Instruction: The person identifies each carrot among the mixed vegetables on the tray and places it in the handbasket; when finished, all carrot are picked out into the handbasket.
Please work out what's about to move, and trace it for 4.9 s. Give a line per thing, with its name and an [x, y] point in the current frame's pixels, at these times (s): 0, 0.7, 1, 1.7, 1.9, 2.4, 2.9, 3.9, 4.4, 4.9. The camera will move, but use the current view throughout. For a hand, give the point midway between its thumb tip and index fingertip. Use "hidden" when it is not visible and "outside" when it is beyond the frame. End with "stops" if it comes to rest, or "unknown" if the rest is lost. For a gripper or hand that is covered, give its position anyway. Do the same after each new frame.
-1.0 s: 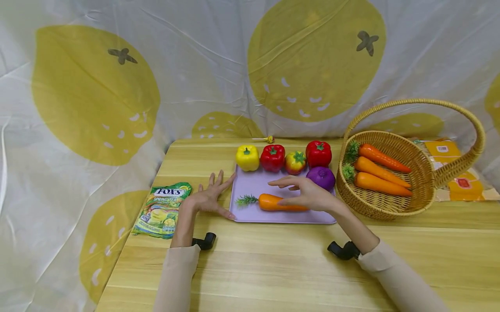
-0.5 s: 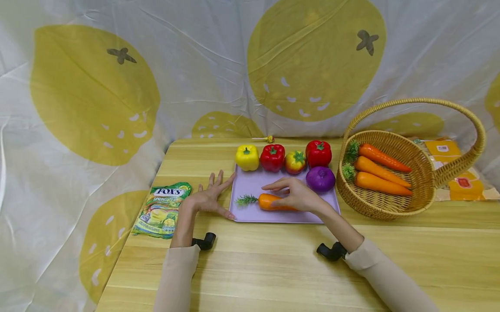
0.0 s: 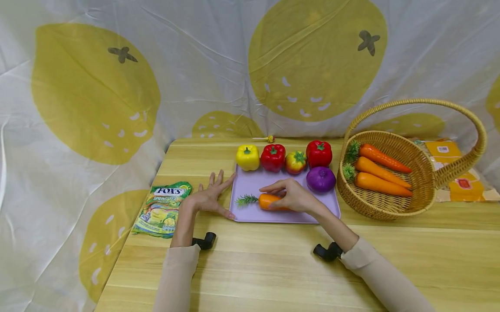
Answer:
orange carrot with green leaves: [278, 204] [278, 204] [278, 204] [283, 204] [288, 200] [313, 185] [349, 174] [397, 153] [396, 147] [393, 154]
right hand: [259, 199] [259, 201] [258, 201] [264, 201] [270, 197] [296, 181] [330, 166] [378, 142] [381, 132] [375, 140]

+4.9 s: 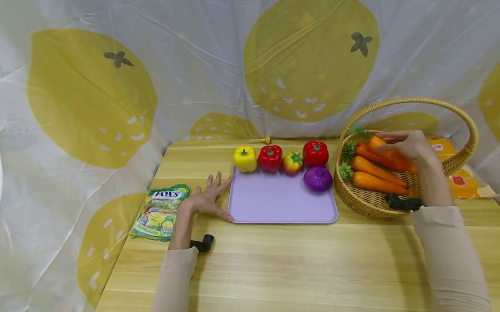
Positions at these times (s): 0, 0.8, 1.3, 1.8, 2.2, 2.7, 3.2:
orange carrot with green leaves: [388, 153] [379, 158] [378, 158] [376, 159] [376, 161] [375, 169] hidden
right hand: [370, 139] [361, 149] [360, 150] [361, 151] [360, 154] [358, 158] unknown

